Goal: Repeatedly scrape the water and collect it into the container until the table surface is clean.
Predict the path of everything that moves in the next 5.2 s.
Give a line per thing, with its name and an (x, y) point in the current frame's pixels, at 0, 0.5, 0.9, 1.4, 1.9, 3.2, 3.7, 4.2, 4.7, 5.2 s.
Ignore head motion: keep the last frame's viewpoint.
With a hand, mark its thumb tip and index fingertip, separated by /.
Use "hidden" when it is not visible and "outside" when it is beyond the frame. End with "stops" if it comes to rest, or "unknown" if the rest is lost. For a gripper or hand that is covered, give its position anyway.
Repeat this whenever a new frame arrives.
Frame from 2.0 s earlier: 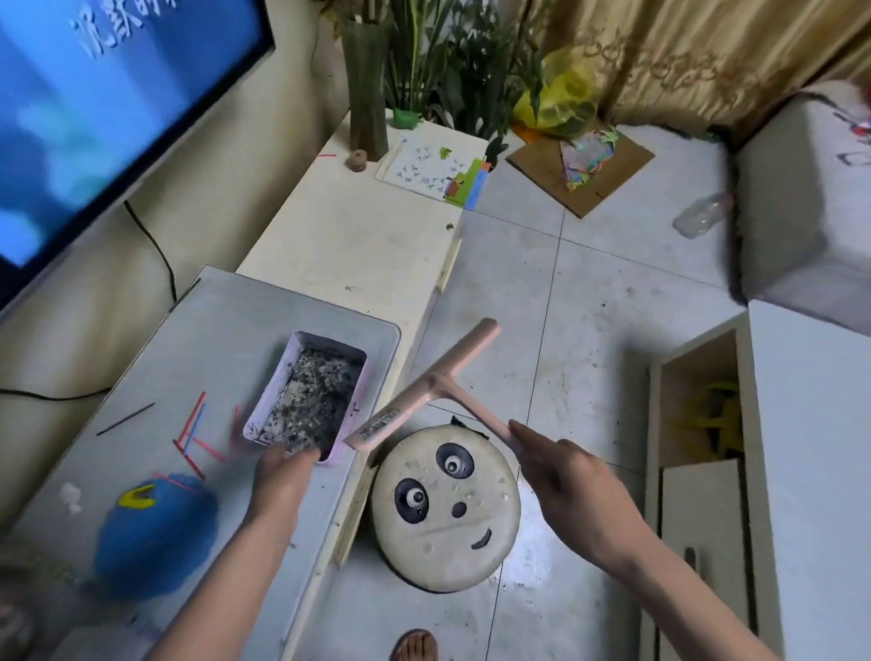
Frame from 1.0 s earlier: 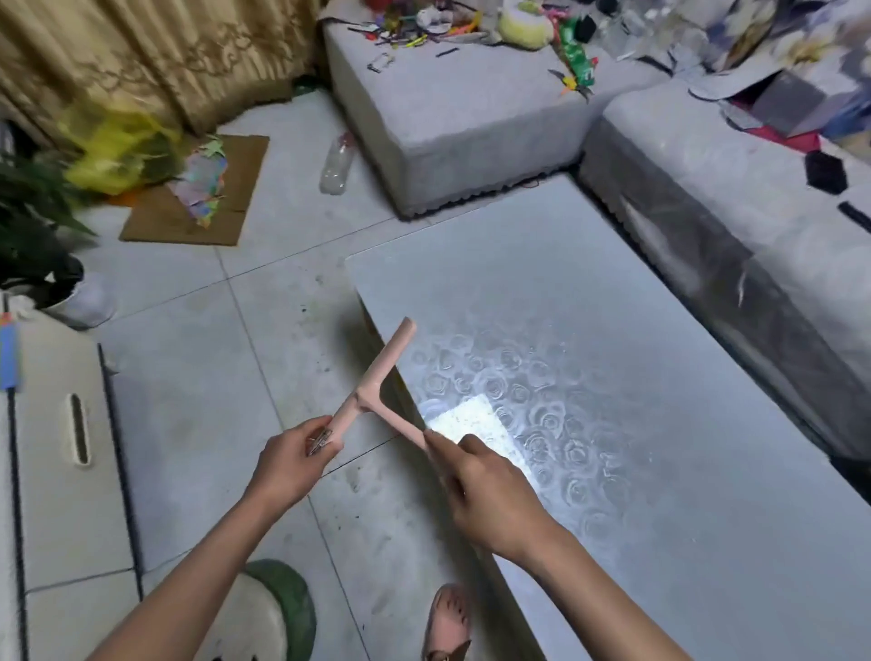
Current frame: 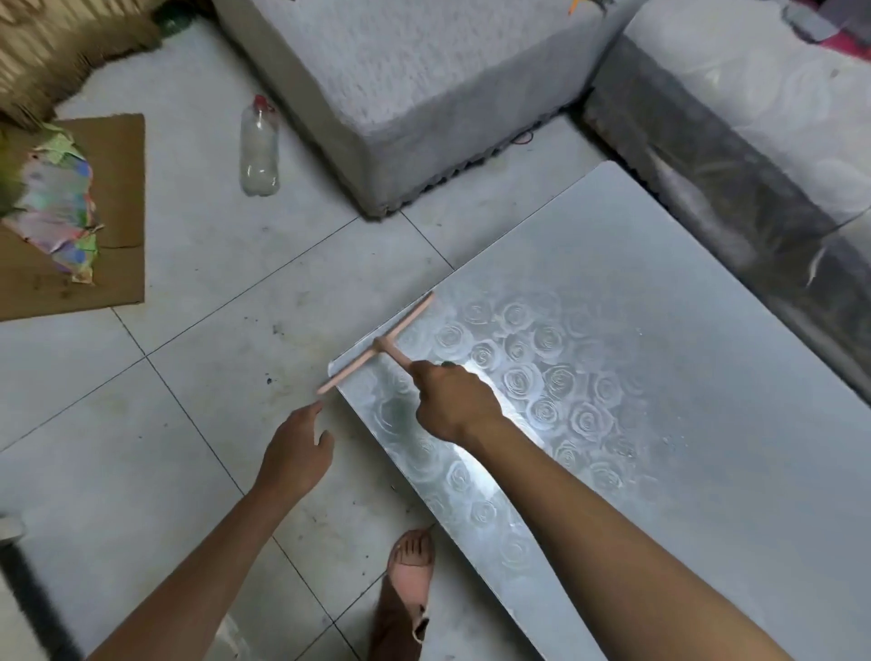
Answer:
pink squeegee: (386, 346) (461, 398) (402, 338) (391, 354) (386, 349) (401, 347) (476, 413) (413, 380) (419, 383) (423, 398)
left hand: (325, 431)/(317, 401) (332, 394)/(332, 361) (325, 390)/(333, 357) (379, 359)/(378, 345) (367, 365)/(369, 352) (374, 363)/(375, 349) (458, 431)/(461, 410) (383, 400)/(388, 384) (387, 396)/(387, 390) (393, 415)/(395, 406)
right hand: (430, 391)/(401, 349) (514, 451)/(472, 383) (449, 386)/(416, 338) (441, 402)/(422, 372) (443, 399)/(437, 373) (458, 406)/(449, 374) (549, 502)/(534, 458) (480, 433)/(466, 408) (491, 436)/(470, 406) (482, 446)/(463, 426)

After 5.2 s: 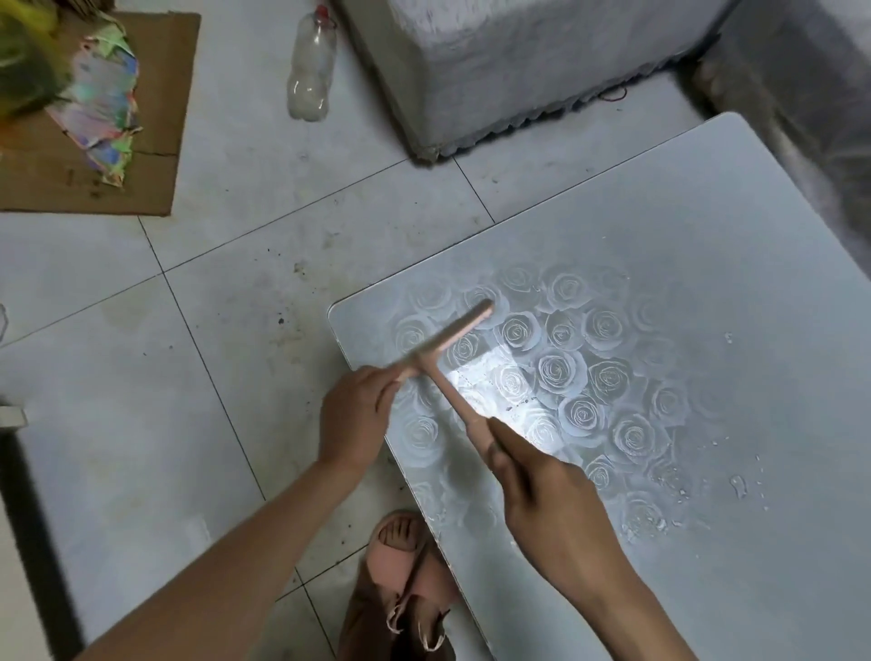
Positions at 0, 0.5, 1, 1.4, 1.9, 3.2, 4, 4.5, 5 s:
pink squeegee: (430, 367) (466, 391) (464, 424) (590, 521) (502, 496) (644, 470) (546, 279) (486, 213) (517, 229)
left hand: (392, 381)/(397, 370) (433, 421)/(441, 399) (427, 444)/(436, 424) (544, 538)/(553, 507) (453, 513)/(460, 491) (573, 474)/(572, 458) (399, 259)/(401, 271) (395, 258)/(410, 250) (439, 259)/(469, 217)
right hand: (493, 444)/(473, 412) (562, 470)/(534, 434) (546, 505)/(520, 453) (717, 631)/(682, 579) (599, 607)/(572, 546) (781, 613)/(759, 555) (607, 316)/(599, 321) (539, 261)/(538, 256) (568, 279)/(558, 267)

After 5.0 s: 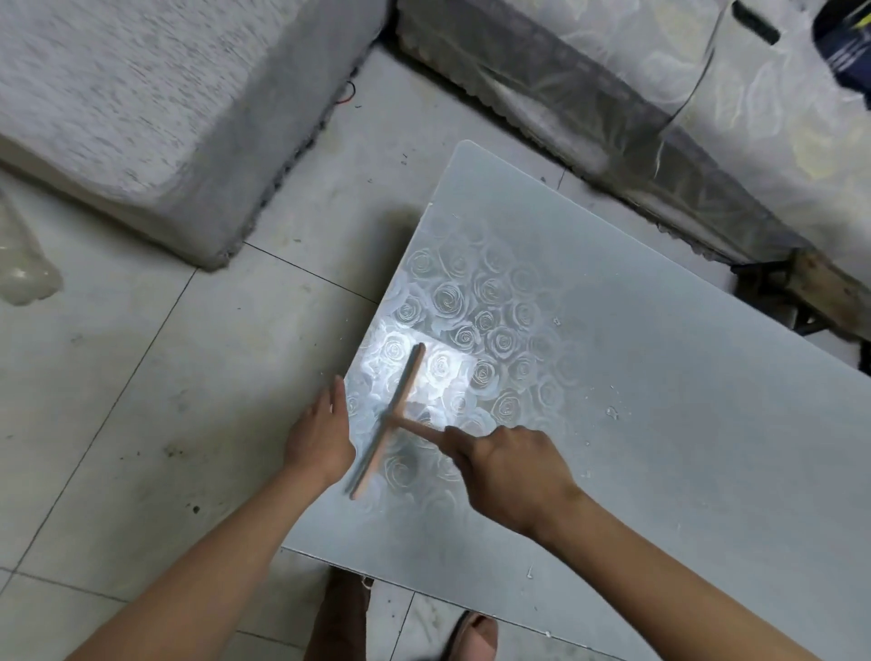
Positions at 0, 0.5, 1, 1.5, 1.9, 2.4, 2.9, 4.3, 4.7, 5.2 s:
pink squeegee: (399, 421) (485, 450) (570, 474) (482, 439) (657, 475) (692, 491) (625, 484) (455, 390) (404, 372) (441, 336)
left hand: (337, 434)/(333, 374) (353, 429)/(373, 391) (357, 435)/(375, 392) (411, 423)/(394, 423) (460, 458)/(442, 455) (475, 474)/(464, 437) (458, 456)/(459, 428) (332, 411)/(337, 395) (337, 381)/(335, 396) (372, 371)/(360, 347)
right hand: (463, 447)/(446, 429) (558, 523)/(545, 485) (629, 508)/(617, 484) (544, 481)/(527, 449) (710, 508)/(688, 481) (746, 530)/(723, 501) (677, 507)/(657, 497) (502, 405)/(491, 392) (474, 400)/(456, 375) (520, 368)/(481, 334)

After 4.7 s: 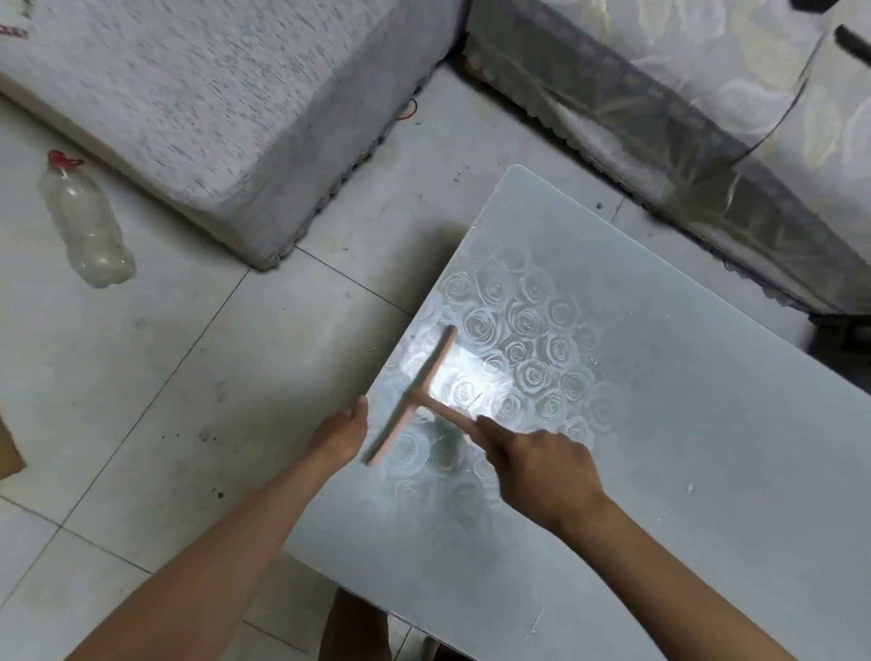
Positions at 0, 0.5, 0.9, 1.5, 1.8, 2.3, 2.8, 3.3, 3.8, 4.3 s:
pink squeegee: (423, 399) (464, 368) (511, 366) (521, 317) (547, 299) (605, 286) (538, 245) (523, 212) (517, 201) (573, 206)
left hand: (360, 396)/(358, 409) (395, 390)/(387, 364) (401, 360)/(403, 336) (407, 321)/(411, 290) (411, 312)/(413, 280) (438, 294)/(442, 255) (439, 276)/(451, 238) (448, 275)/(464, 237) (458, 264)/(468, 240) (460, 259)/(465, 245)
right hand: (491, 438)/(476, 408) (543, 413)/(506, 371) (597, 409)/(564, 371) (594, 352)/(573, 323) (615, 313)/(588, 295) (662, 283)/(638, 278) (601, 259)/(578, 242) (577, 214)/(567, 210) (574, 196)/(555, 185) (634, 217)/(620, 211)

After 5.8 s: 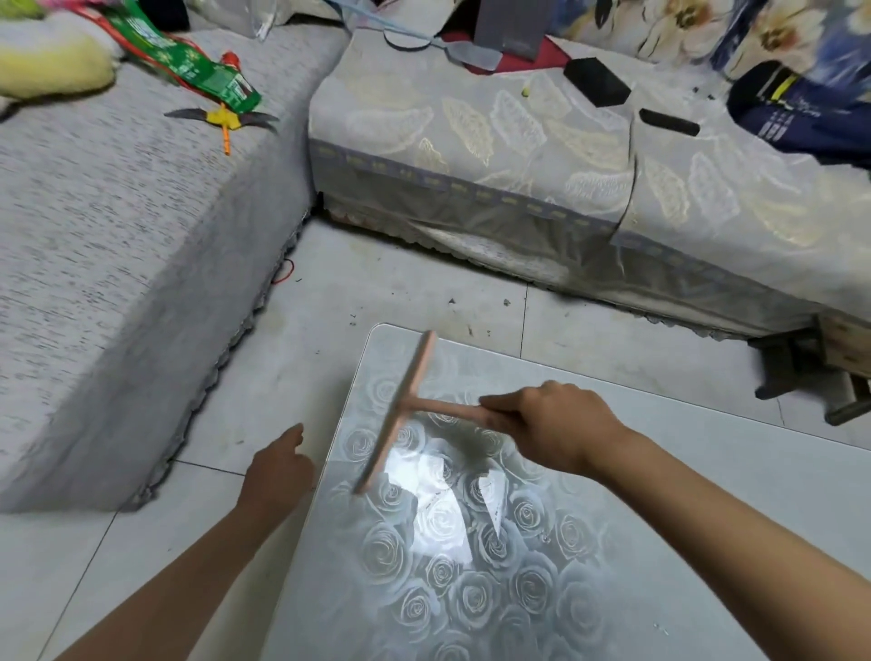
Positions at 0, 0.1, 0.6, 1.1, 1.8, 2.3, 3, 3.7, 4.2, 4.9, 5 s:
pink squeegee: (412, 403) (421, 396) (491, 416) (541, 448) (606, 566) (652, 643) outside outside outside outside outside
left hand: (294, 462)/(298, 425) (306, 452)/(309, 420) (337, 457)/(336, 422) (372, 509)/(378, 449) (378, 487)/(391, 438) (393, 541)/(390, 503) outside/(458, 657) outside outside outside outside
right hand: (476, 409)/(465, 391) (479, 393)/(468, 381) (572, 444)/(561, 433) (618, 496)/(591, 462) (707, 628)/(651, 552) outside/(710, 637) outside outside outside outside outside

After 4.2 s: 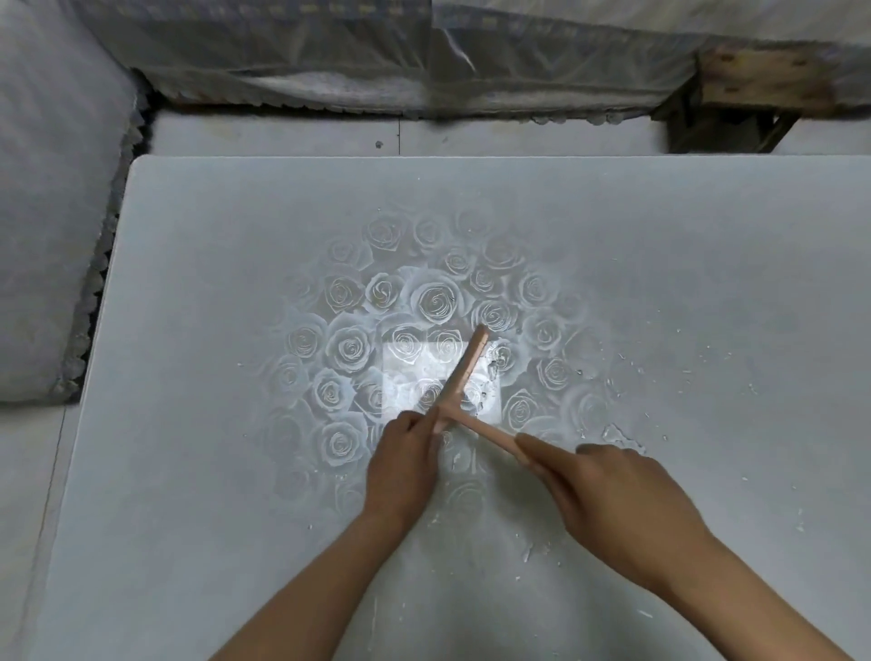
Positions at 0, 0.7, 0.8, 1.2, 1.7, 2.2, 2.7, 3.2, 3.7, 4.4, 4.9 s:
pink squeegee: (453, 413) (497, 421) (449, 409) (433, 432) (310, 514) (407, 540) (352, 646) outside outside outside outside
left hand: (433, 422)/(436, 393) (473, 429)/(478, 406) (431, 420)/(434, 405) (414, 445)/(415, 429) (295, 535)/(298, 510) (399, 559)/(402, 527) outside outside outside outside outside
right hand: (532, 461)/(509, 423) (585, 485)/(558, 437) (532, 470)/(505, 427) (510, 483)/(482, 449) (385, 552)/(359, 516) (486, 640)/(451, 577) outside/(401, 637) outside outside outside outside

